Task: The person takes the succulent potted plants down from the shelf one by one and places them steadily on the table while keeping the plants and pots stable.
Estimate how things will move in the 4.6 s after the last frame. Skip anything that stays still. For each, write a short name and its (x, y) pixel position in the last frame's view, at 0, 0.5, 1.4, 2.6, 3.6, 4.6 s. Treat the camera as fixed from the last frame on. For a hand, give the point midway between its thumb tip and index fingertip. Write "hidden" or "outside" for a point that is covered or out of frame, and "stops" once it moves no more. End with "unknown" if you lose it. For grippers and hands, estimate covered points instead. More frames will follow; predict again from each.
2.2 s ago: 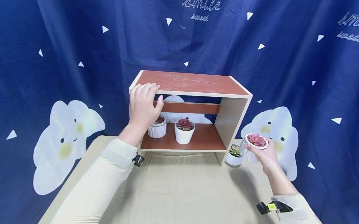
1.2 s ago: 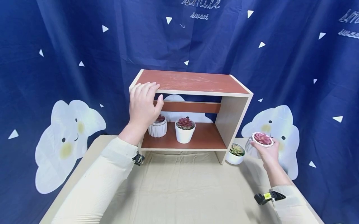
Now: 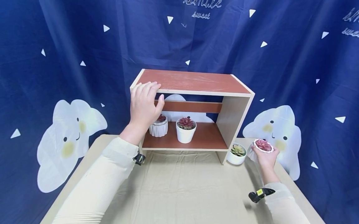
pink succulent in ribbed white pot: (261, 151) (259, 153) (257, 156) stops
right hand: (263, 146) (262, 150) (259, 153) (259, 155) (259, 155) (261, 152)

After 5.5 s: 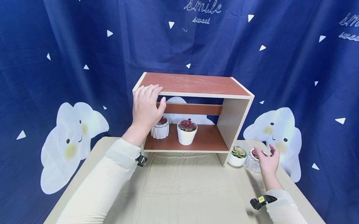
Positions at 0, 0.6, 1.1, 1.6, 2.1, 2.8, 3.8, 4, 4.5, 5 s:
right hand: (265, 146) (262, 139) (259, 133) (255, 122) (255, 113) (255, 100) (246, 87) (241, 86) (229, 85) (222, 88)

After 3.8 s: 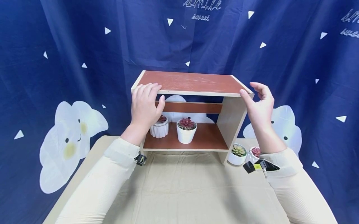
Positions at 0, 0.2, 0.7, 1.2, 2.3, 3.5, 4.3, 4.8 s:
right hand: (246, 86) (240, 85) (228, 84) (222, 86) (220, 90) stops

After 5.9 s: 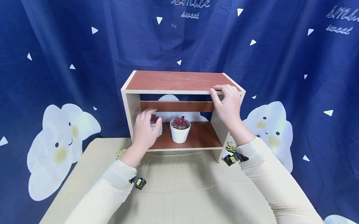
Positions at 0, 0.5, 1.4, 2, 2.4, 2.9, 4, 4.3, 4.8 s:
left hand: (157, 114) (155, 118) (152, 121) (152, 120) (150, 119) (149, 119) (152, 121) stops

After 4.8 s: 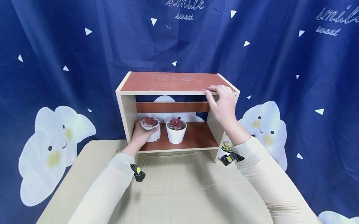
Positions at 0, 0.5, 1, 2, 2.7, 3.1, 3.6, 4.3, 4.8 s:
red succulent in ribbed white pot with twine: (151, 129) (152, 131) (152, 133) (152, 137) (150, 140) (149, 141) (148, 143) (142, 150) (135, 155)
left hand: (148, 124) (150, 126) (149, 128) (148, 133) (147, 135) (146, 137) (144, 139) (139, 145) (131, 150)

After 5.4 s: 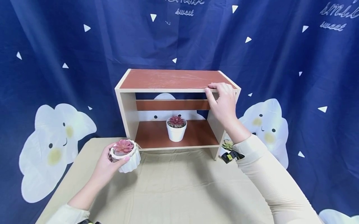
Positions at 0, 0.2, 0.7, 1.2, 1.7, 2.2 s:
red succulent in ribbed white pot with twine: (126, 156) (121, 155) (113, 153) (107, 152) (100, 151) (100, 151)
left hand: (121, 151) (116, 150) (107, 148) (101, 147) (96, 146) (95, 146)

